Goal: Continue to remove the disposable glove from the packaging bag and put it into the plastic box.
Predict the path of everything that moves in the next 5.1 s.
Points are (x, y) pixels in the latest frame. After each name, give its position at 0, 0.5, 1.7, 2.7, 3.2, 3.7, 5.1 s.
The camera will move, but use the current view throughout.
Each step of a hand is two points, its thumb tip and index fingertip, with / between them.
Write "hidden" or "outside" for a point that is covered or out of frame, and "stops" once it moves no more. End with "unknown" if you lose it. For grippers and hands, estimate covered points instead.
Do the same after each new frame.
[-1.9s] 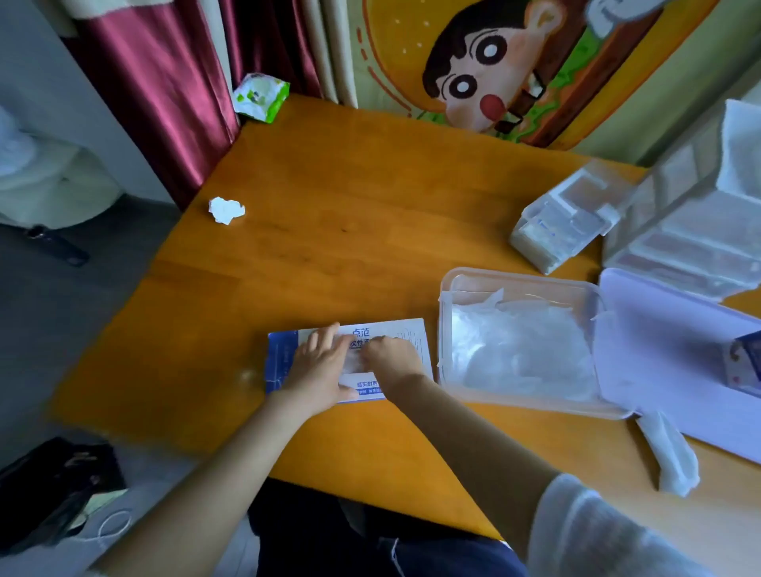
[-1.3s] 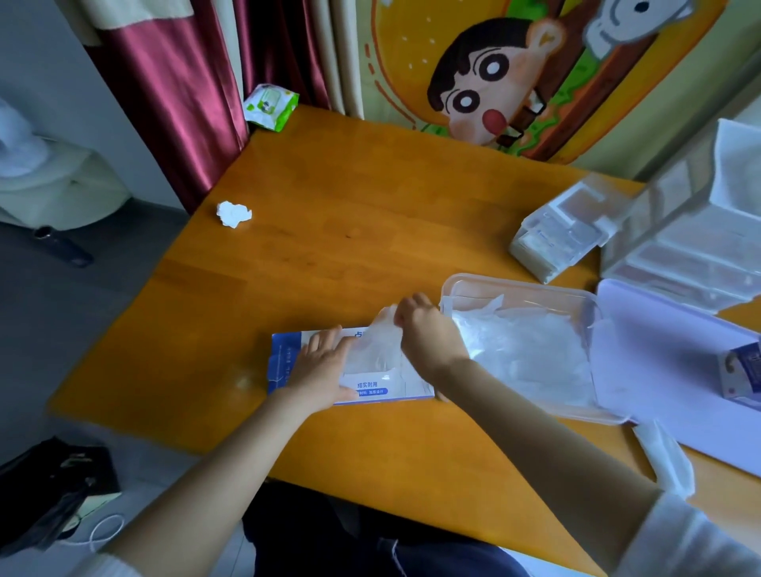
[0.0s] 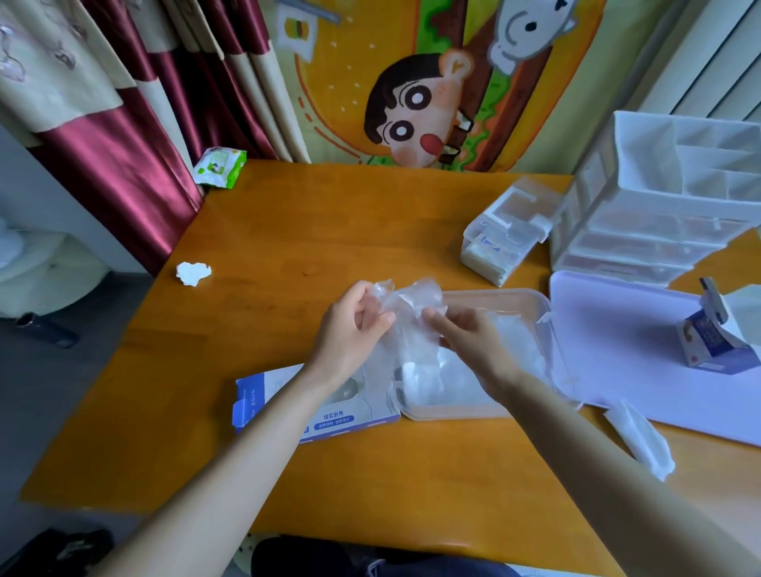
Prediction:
clear disposable glove: (408, 327) (438, 362) (493, 306) (478, 346) (465, 357) (467, 359) hidden
left hand: (394, 310)/(387, 311) (413, 311)/(390, 261) (443, 351)/(459, 355) (446, 355)/(455, 355) (428, 397)/(448, 353) (426, 401)/(450, 353) (337, 433)/(321, 365)
right hand: (419, 303)/(426, 339) (439, 313)/(439, 324) (476, 361)/(475, 353) (472, 373)/(470, 370) (484, 395)/(464, 331) (481, 399)/(471, 339) (343, 382)/(337, 383)

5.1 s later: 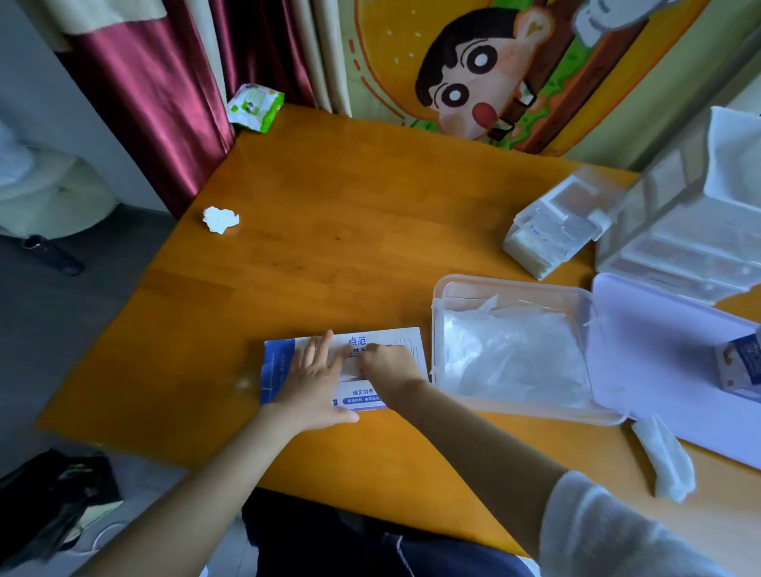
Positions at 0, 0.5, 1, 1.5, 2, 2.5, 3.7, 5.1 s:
clear disposable glove: hidden (374, 352) (411, 309) (464, 321) (493, 332) (514, 345) (522, 333) (513, 351)
left hand: (362, 408)/(351, 336) (365, 399)/(351, 336) (364, 310)/(370, 289) (453, 297)/(449, 303) (419, 291)/(424, 288) (527, 275)/(530, 275) (454, 356)/(477, 365) (485, 350)/(491, 328)
right hand: (374, 358)/(366, 357) (412, 326)/(401, 328) (460, 276)/(463, 279) (462, 300)/(473, 275) (513, 293)/(509, 296) (528, 330)/(534, 294) (532, 376)/(508, 362) (510, 337)/(507, 319)

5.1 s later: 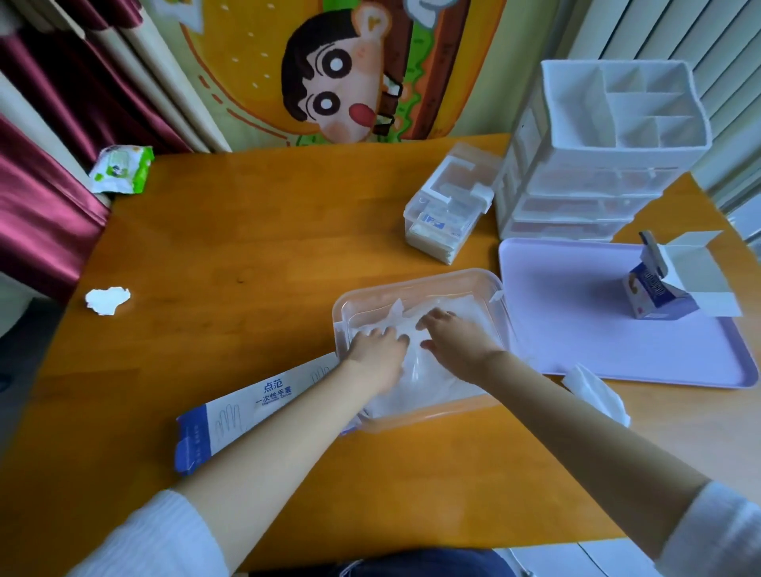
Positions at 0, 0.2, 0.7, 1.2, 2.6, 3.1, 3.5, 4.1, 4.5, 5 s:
clear disposable glove: (422, 351) (442, 342) hidden hidden hidden hidden hidden hidden hidden hidden
clear disposable glove: hidden hidden hidden hidden (280, 392) (278, 402) (271, 415) (289, 322) (388, 314) (382, 325)
blue and white glove package: (268, 415) (268, 415) (268, 418) (270, 420) (272, 410) (270, 409) (281, 408) (286, 402) (275, 415) (233, 415)
left hand: (400, 357)/(404, 331) (356, 333)/(367, 308) (288, 448)/(276, 386) (289, 450)/(272, 382) (284, 400)/(283, 397) (276, 402)/(264, 405) (289, 417)/(283, 394) (292, 411)/(284, 381) (370, 354)/(355, 326) (325, 349)/(308, 312)
right hand: (421, 336)/(417, 317) (378, 338)/(368, 317) (300, 417)/(281, 396) (291, 401)/(283, 394) (316, 379)/(295, 385) (280, 404)/(284, 377) (290, 399)/(292, 399) (324, 254)/(338, 259) (419, 253)/(429, 255) (434, 265)/(440, 260)

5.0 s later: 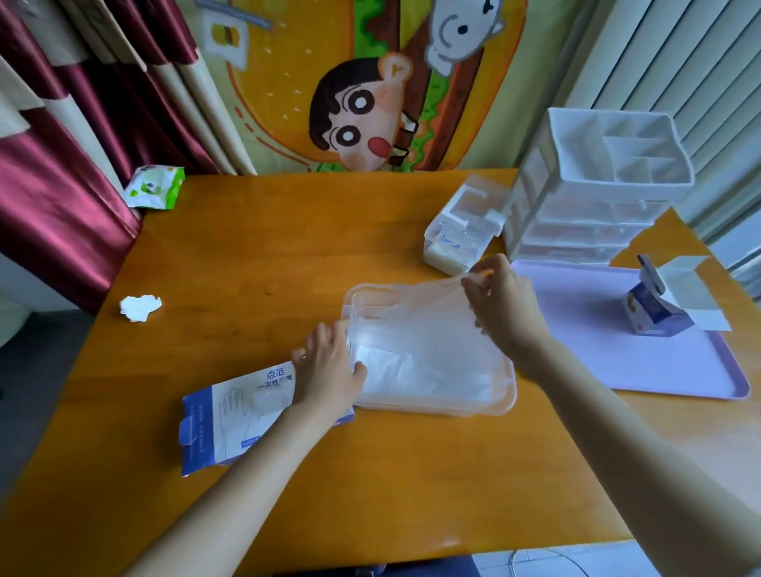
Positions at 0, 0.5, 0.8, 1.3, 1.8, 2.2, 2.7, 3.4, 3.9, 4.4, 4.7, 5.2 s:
clear disposable glove: (422, 327) (421, 321) (399, 328) (427, 321) (411, 350) (418, 354) (417, 357) (387, 351) hidden hidden hidden hidden
clear disposable glove: hidden hidden hidden hidden hidden hidden hidden hidden hidden (276, 397) (279, 377) (333, 350)
left hand: (362, 352)/(347, 317) (404, 314)/(407, 307) (408, 287)/(418, 293) (374, 296)/(375, 304) (355, 345)/(371, 311) (401, 348)/(411, 327) (373, 372)/(396, 342) (364, 317)/(374, 297) (274, 381)/(277, 374) (287, 417)/(274, 367) (292, 416)/(277, 364) (321, 346)/(298, 294)
right hand: (469, 275)/(473, 271) (425, 256)/(440, 251) (424, 313)/(424, 272) (457, 276)/(465, 287) (415, 320)/(420, 297) (423, 334)/(415, 316) (436, 373)/(426, 326) (399, 326)/(380, 308) (291, 400)/(272, 367) (300, 383)/(296, 383) (308, 338)/(301, 339) (357, 295)/(355, 300)

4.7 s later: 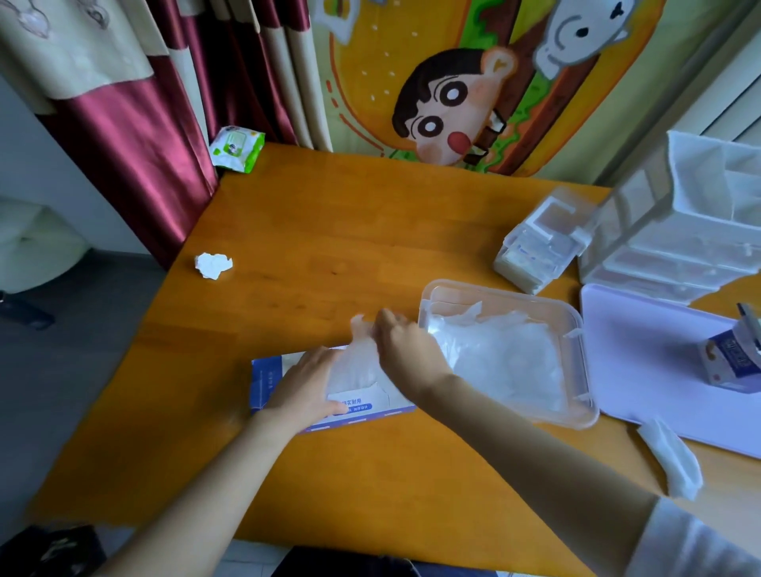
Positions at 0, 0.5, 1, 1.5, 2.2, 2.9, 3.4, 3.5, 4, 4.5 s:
clear disposable glove: (357, 360) (420, 345) (424, 342) (442, 353) (474, 362) (536, 276) (506, 323) (496, 331) (498, 351) (478, 364)
left hand: (354, 400)/(345, 346) (406, 339)/(387, 282) (432, 326)/(432, 326) (429, 307)/(431, 323) (445, 331)/(431, 296) (517, 224)/(510, 226) (456, 342)/(459, 345) (449, 347)/(457, 353) (458, 330)/(479, 324) (436, 384)/(461, 346)
right hand: (391, 328)/(382, 327) (455, 295)/(449, 299) (462, 314)/(437, 345) (479, 333)/(493, 340) (485, 333)/(494, 333) (568, 259)/(575, 256) (524, 357)/(508, 355) (517, 361)/(496, 356) (513, 337)/(498, 329) (494, 388)/(489, 330)

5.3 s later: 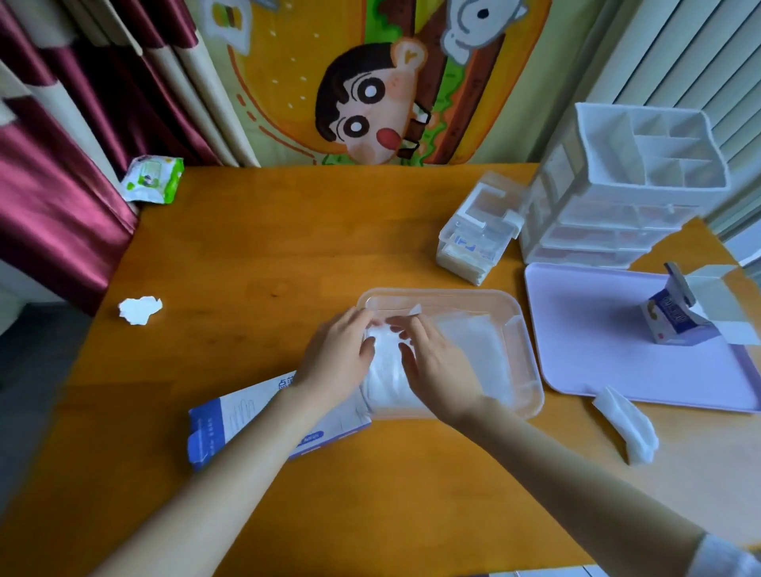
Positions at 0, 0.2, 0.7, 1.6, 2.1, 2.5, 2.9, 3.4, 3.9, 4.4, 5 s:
clear disposable glove: hidden hidden hidden (306, 391) (326, 340) (359, 371) (382, 336) (410, 355) (431, 341) (483, 271) (445, 342)
blue and white glove package: (279, 419) (279, 414) (284, 417) (291, 410) stops
left hand: (374, 332)/(383, 319) (304, 377)/(307, 353) (302, 427)/(289, 378) (310, 415)/(290, 364) (314, 420)/(291, 368) (366, 358)/(358, 315) (359, 321)/(363, 322) (360, 326)/(342, 300) (404, 293)/(403, 297) (407, 312)/(417, 313) (397, 358)/(411, 354)
right hand: (405, 349)/(387, 327) (340, 390)/(315, 377) (317, 404)/(304, 391) (317, 375)/(322, 366) (345, 300)/(360, 300) (374, 331)/(380, 338) (405, 306)/(407, 311) (422, 319)/(435, 333) (461, 322)/(458, 313) (515, 323)/(490, 312) (457, 390)/(441, 365)

